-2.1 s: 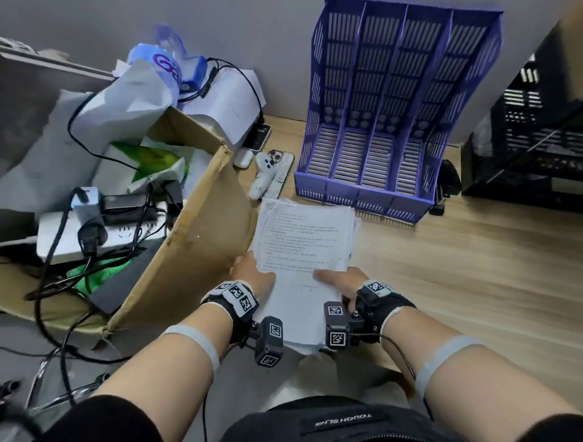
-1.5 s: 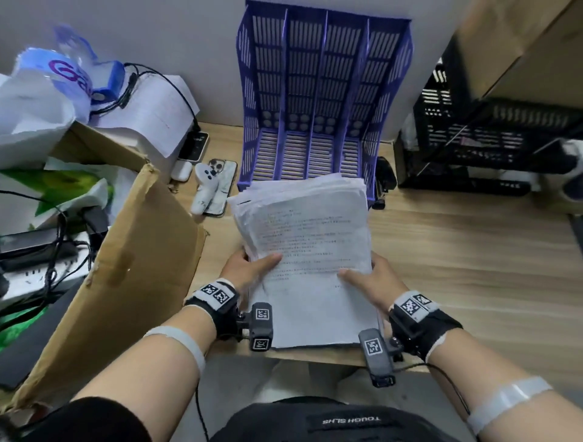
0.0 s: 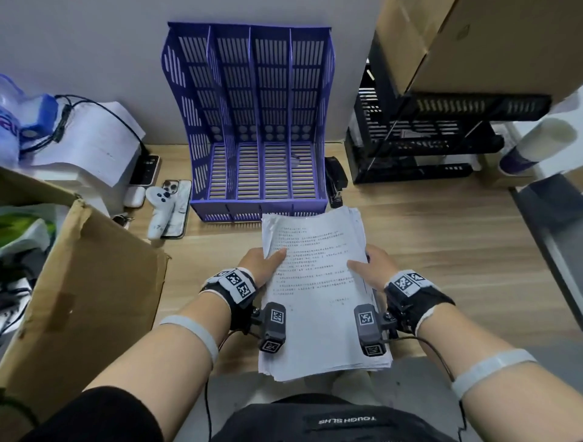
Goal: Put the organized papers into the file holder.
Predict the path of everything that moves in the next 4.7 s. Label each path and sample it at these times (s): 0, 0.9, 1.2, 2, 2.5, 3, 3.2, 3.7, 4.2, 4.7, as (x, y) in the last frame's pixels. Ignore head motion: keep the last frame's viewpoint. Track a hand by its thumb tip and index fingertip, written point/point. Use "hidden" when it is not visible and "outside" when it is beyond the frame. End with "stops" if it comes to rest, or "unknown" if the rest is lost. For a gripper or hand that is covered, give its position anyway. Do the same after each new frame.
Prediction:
printed text paper bundle: (319, 292) (347, 288) (340, 294) (348, 294) (456, 233) (462, 227) (481, 267) (519, 281) (530, 280) (530, 280)
paper bundle with black side stripe: hidden hidden (285, 259) (285, 259) (285, 259) (285, 259) (285, 259) (285, 259) (308, 289) (339, 282)
left hand: (284, 248)/(280, 261) (279, 269)/(277, 254) (288, 281)/(289, 268) (321, 285)/(311, 285) (448, 235)/(429, 208) (475, 229)/(459, 230) (481, 253)/(476, 247) (469, 267)/(462, 257) (290, 281)/(284, 272) (297, 274)/(294, 259)
right hand: (350, 262)/(350, 253) (410, 289)/(410, 282) (384, 298)/(380, 301) (390, 302)/(385, 285) (484, 263)/(491, 246) (514, 302)/(512, 297) (572, 309)/(570, 310) (574, 317)/outside (366, 301)/(369, 297) (388, 288)/(383, 286)

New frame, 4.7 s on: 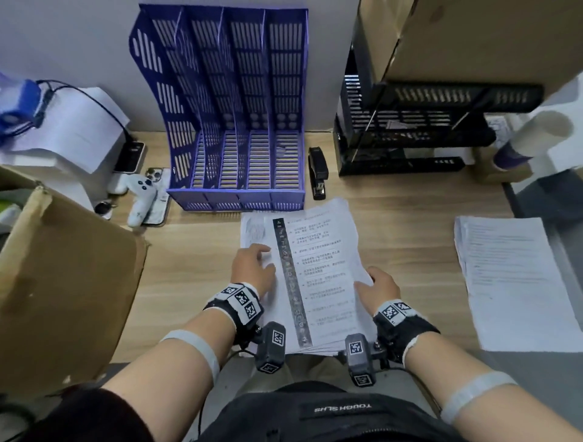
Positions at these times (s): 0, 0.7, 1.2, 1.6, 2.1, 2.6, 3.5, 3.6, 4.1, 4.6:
paper bundle with black side stripe: (319, 275) (408, 273) (422, 276) stops
densely printed paper bundle: hidden (286, 258) (293, 280) (301, 284) (325, 279) (280, 277) (183, 274) stops
paper bundle with black side and bottom stripes: hidden hidden hidden hidden (260, 247) (272, 258) (293, 279) (294, 280) (325, 282) (354, 272)
left hand: (271, 266)/(270, 251) (341, 261)/(344, 257) (257, 270)/(246, 253) (258, 278)/(254, 262) (271, 278)/(265, 270) (245, 287)/(232, 277) (237, 278)/(245, 272) (244, 281)/(244, 285) (277, 269)/(263, 247) (315, 261)/(312, 257)
right hand: (361, 283)/(358, 281) (459, 292)/(466, 272) (331, 296)/(335, 293) (351, 295)/(355, 298) (382, 285)/(380, 277) (319, 295)/(320, 275) (329, 282)/(342, 269) (337, 284)/(341, 277) (367, 283)/(373, 281) (391, 270)/(396, 259)

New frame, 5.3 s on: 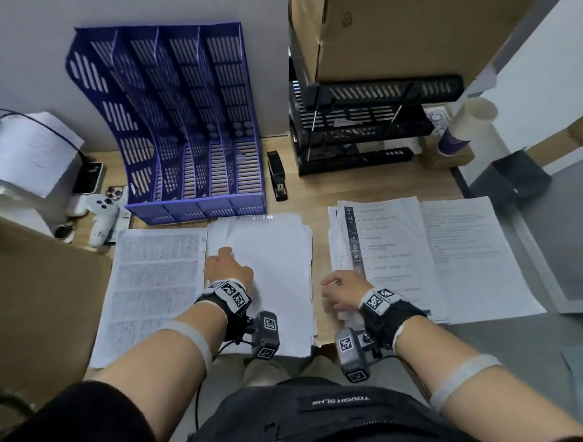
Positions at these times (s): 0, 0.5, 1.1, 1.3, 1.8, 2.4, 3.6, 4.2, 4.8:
worksheet bundle with small pictures: (264, 281) (267, 270) (276, 274) (275, 280) (255, 261) (243, 283) (145, 282) stops
sheets with printed table: hidden hidden hidden hidden hidden hidden (257, 282) (287, 286) (306, 280)
left hand: (239, 270)/(231, 253) (279, 291)/(269, 259) (260, 321)/(269, 290) (267, 323)/(269, 294) (261, 251)/(262, 249) (206, 286)/(209, 275) (223, 286)/(222, 285) (222, 287)/(222, 274) (229, 286)/(210, 268)
right hand: (325, 292)/(321, 287) (318, 261)/(321, 234) (319, 286)/(332, 267) (311, 283)/(325, 278) (257, 273)/(250, 265) (278, 285)/(264, 272) (307, 290)/(308, 280) (335, 287)/(336, 285) (339, 281)/(345, 271)

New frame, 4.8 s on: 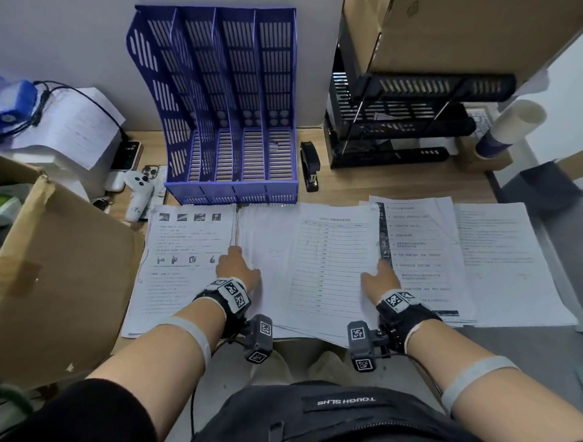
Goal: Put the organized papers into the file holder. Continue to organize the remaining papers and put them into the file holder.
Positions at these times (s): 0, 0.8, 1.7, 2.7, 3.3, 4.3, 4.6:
sheets with printed table: (332, 272) (334, 267) (341, 236) stops
contract with title cover page: hidden (249, 260) (271, 265) (344, 275) (425, 234) (523, 264) (523, 264)
faintly printed white sheets: hidden hidden hidden (301, 231) (301, 231) (301, 231) (296, 264)
left hand: (256, 271)/(238, 252) (202, 252)/(208, 241) (234, 259)/(232, 251) (329, 228)/(332, 224) (389, 220)/(392, 213) (336, 228)/(344, 223) (246, 272)/(244, 268)
right hand: (367, 275)/(372, 266) (375, 265)/(376, 254) (317, 270)/(324, 266) (352, 229)/(345, 226) (451, 281)/(447, 269) (415, 248)/(409, 243) (332, 275)/(333, 268)

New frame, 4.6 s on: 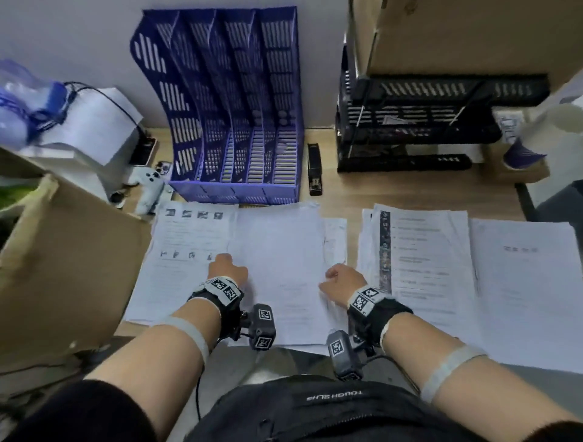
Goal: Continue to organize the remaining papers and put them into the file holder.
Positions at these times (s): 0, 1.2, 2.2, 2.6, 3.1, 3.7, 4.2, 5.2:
faintly printed white sheets: (281, 272) (384, 238) (531, 274) (530, 265) stops
printed text sheets: hidden (271, 324) (271, 324) (287, 268) (284, 275) (296, 272) (239, 264) (466, 267)
left hand: (239, 273)/(238, 269) (345, 204)/(348, 208) (458, 260)/(460, 256) (264, 264)/(251, 251) (249, 272)/(251, 264) (268, 266)/(272, 259) (215, 258)/(211, 252) (422, 258)/(429, 245)
right hand: (323, 285)/(326, 277) (437, 254)/(500, 241) outside (352, 290)/(352, 287) (323, 284)/(332, 282) (331, 281)/(348, 274) (272, 269)/(280, 255) (529, 318)/(525, 308)

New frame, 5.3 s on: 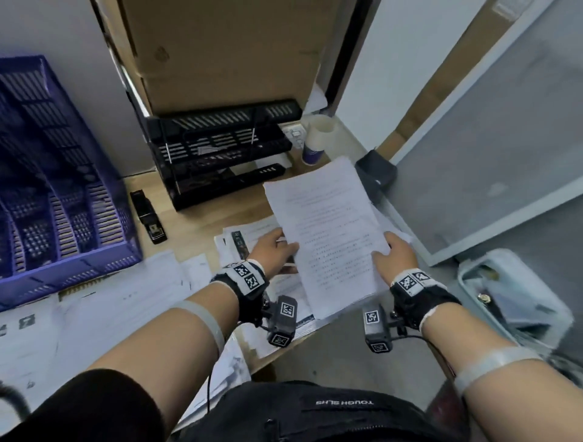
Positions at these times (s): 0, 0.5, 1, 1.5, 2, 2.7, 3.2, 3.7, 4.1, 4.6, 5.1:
printed text sheets: (330, 237) (351, 238) (351, 238) (351, 238) (351, 238) (351, 238) hidden hidden hidden hidden hidden
printed text sheets with heading: (123, 310) (123, 310) (123, 310) (74, 382) (83, 381) (232, 300) (356, 230) (356, 233) (352, 237) (351, 235) (343, 235)
left hand: (296, 246)/(298, 235) (236, 264)/(239, 255) (146, 322)/(154, 314) (87, 375)/(75, 375) (107, 359)/(84, 353) (216, 283)/(215, 270) (322, 245)/(322, 239) (329, 248)/(323, 252) (325, 249)/(322, 254) (324, 242)/(318, 244) (295, 250)/(285, 244)
right hand: (378, 253)/(374, 247) (318, 256)/(311, 251) (294, 276)/(303, 265) (201, 332)/(202, 324) (211, 315)/(209, 306) (291, 305)/(296, 288) (395, 242)/(387, 235) (381, 240)/(389, 222) (394, 232)/(387, 225) (397, 241)/(383, 236) (345, 232)/(336, 228)

